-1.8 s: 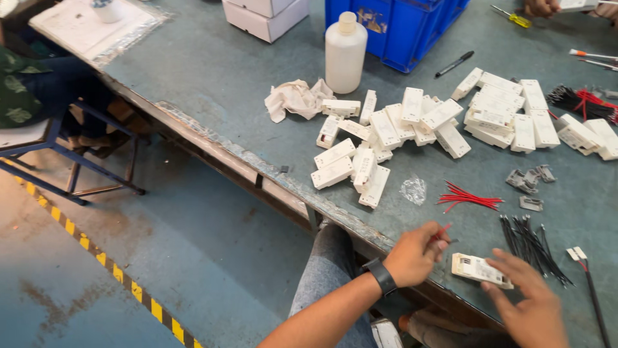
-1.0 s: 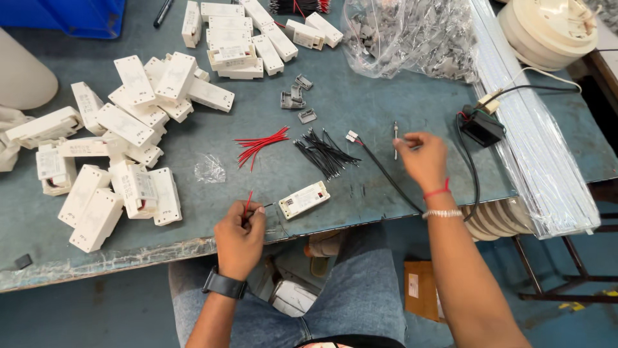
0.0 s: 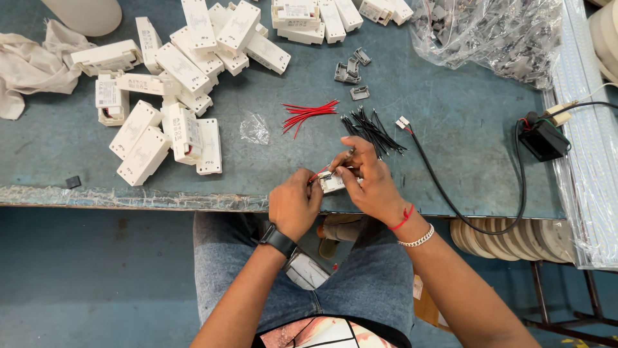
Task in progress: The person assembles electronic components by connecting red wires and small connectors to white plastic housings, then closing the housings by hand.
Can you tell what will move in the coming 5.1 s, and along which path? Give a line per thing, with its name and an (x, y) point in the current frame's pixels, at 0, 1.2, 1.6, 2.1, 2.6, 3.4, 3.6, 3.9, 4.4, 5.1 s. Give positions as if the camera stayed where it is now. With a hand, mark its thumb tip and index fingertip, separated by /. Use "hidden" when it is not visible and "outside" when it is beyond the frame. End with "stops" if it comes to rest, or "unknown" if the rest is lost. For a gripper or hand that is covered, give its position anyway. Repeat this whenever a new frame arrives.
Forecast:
thin metal screwdriver: (342, 159) (337, 162) (339, 163) (329, 170) (341, 162) (337, 163) (333, 165) (332, 169) (452, 131) (444, 138)
small gray plastic cover: (359, 93) (359, 93) (359, 93) (359, 93) (359, 93) (359, 93) (359, 93) (359, 93) (359, 93) (365, 115)
right hand: (340, 169)/(345, 139) (337, 171)/(336, 144) (336, 173)/(339, 144) (334, 176)/(327, 152) (337, 171)/(343, 141) (336, 172)/(337, 145) (335, 174)/(334, 150) (334, 175)/(331, 151) (446, 145)/(459, 113) (355, 124)/(361, 109)

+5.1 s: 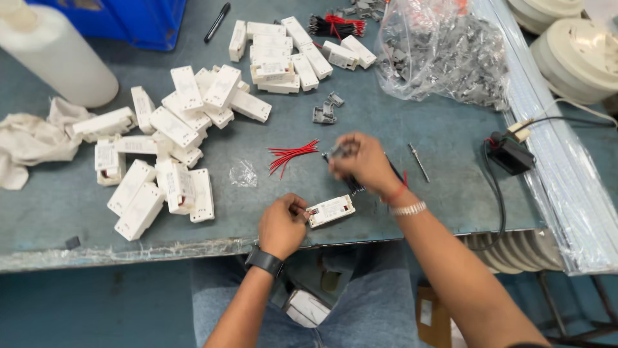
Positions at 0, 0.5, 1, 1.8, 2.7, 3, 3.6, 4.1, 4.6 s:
white plastic housing: (330, 211) (331, 210) (326, 214) (322, 217) (358, 268) (358, 276) (329, 227) (332, 38) (332, 38)
white plastic housing: (305, 72) (305, 72) (305, 72) (305, 72) (305, 72) (305, 72) (305, 72) (305, 72) (304, 59)
white plastic housing: (317, 61) (317, 61) (317, 61) (317, 61) (317, 61) (317, 61) (317, 61) (317, 61) (316, 37)
small gray plastic cover: (341, 151) (332, 187) (318, 214) (315, 217) (353, 271) (353, 280) (323, 207) (319, 37) (319, 37)
short red and black wire pair: (305, 213) (305, 212) (304, 213) hidden (372, 257) (369, 270) (314, 179) hidden hidden
left hand: (306, 214)/(304, 209) (306, 214)/(302, 208) (306, 216)/(302, 208) (301, 219)/(300, 202) (413, 294)/(362, 223) (410, 281)/(369, 235) (314, 202)/(301, 183) (293, 194)/(284, 185) (295, 199)/(289, 187)
right hand: (333, 160)/(337, 146) (340, 194)/(327, 180) (318, 224)/(309, 205) (316, 231)/(306, 209) (366, 288)/(347, 248) (383, 287)/(351, 258) (334, 227)/(326, 209) (350, 81)/(357, 71) (303, 88)/(303, 50)

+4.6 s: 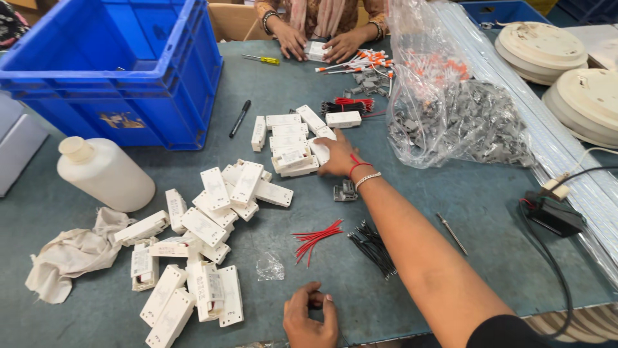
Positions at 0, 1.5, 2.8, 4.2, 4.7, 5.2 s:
white plastic housing: (320, 151) (364, 300) (360, 310) (365, 305) stops
white plastic housing: (327, 135) outside (365, 333) stops
short red wires: hidden hidden hidden (327, 243) (327, 245) (293, 317)
left hand: (326, 299)/(318, 286) outside (357, 346)/(343, 322) (317, 247)/(320, 241) (328, 257)/(321, 259) (306, 331)/(298, 321)
right hand: (321, 176)/(318, 143) (379, 304)/(382, 306) (376, 316)/(371, 294) (395, 247)/(395, 244) (395, 255)/(396, 251) (391, 253)/(400, 247)

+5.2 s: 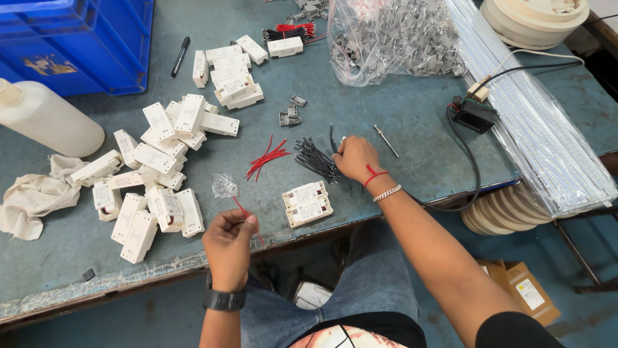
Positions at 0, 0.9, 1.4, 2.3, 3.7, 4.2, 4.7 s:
white plastic housing: (304, 195) (304, 195) (304, 195) (304, 195) (304, 195) (294, 199) (289, 200)
thin metal screwdriver: (386, 141) (386, 141) (386, 141) (386, 141) (324, 168) (288, 182) (279, 184)
short red wires: (240, 208) (287, 194) (275, 206) (282, 220) (272, 207) (276, 206) (276, 206)
short black wires: (333, 140) (303, 194) (290, 200) (293, 218) (276, 203) stops
left hand: (253, 217)/(246, 212) (299, 192)/(302, 189) (288, 210)/(292, 211) (295, 223)/(296, 223) (281, 207)/(279, 206) stops
right hand: (335, 157)/(343, 152) (307, 221)/(309, 224) (301, 201)/(299, 196) (304, 217)/(298, 216) (324, 175)/(322, 165) (295, 191)/(286, 169) (289, 194)/(275, 171)

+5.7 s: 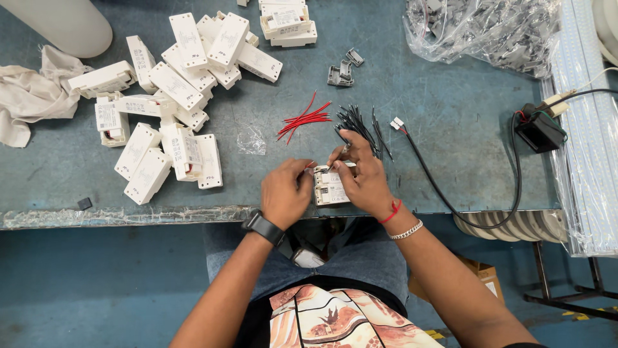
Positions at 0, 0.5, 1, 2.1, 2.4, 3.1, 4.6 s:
thin metal screwdriver: (340, 155) (343, 156) (345, 157) (336, 159) (334, 160) (339, 160) (356, 177)
short red wires: (310, 167) (313, 172) (311, 167) (314, 171) (313, 172) (314, 173) (312, 186)
left hand: (311, 173)/(310, 166) (317, 173)/(310, 172) (315, 169)/(309, 169) (316, 173)/(311, 172) (311, 173)/(308, 171) (316, 175)/(310, 174) (317, 190)/(310, 180)
right hand: (338, 164)/(343, 132) (338, 165)/(343, 133) (340, 164)/(349, 130) (333, 165)/(330, 140) (333, 167)/(328, 144) (335, 167)/(334, 138) (348, 185)/(359, 152)

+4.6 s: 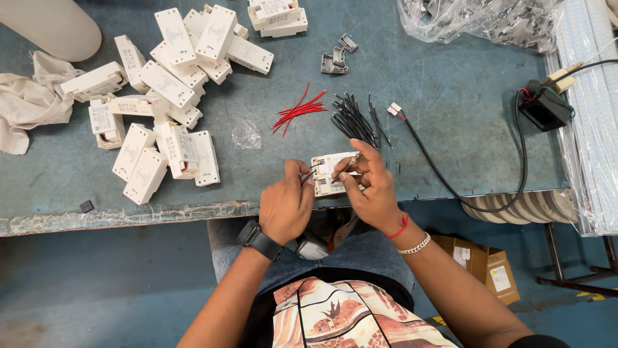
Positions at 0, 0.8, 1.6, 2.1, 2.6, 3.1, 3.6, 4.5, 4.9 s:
thin metal screwdriver: (348, 165) (338, 168) (330, 173) (329, 174) (388, 146) (424, 121) (342, 138) (330, 144) (325, 149)
short red wires: (306, 177) (313, 184) (310, 184) (315, 183) (315, 182) (311, 159) (316, 158) hidden hidden
left hand: (310, 180)/(303, 171) (312, 187)/(309, 182) (314, 185)/(306, 184) (317, 185)/(309, 184) (313, 180)/(312, 177) (307, 159)/(308, 156) (313, 157)/(310, 157) (312, 163)/(311, 156) (313, 163)/(313, 154)
right hand: (342, 174)/(351, 140) (334, 175)/(342, 143) (331, 179)/(328, 154) (329, 179)/(326, 160) (377, 156)/(408, 118) (415, 129)/(426, 104) (340, 146)/(342, 113) (332, 153)/(326, 131) (333, 154)/(326, 134)

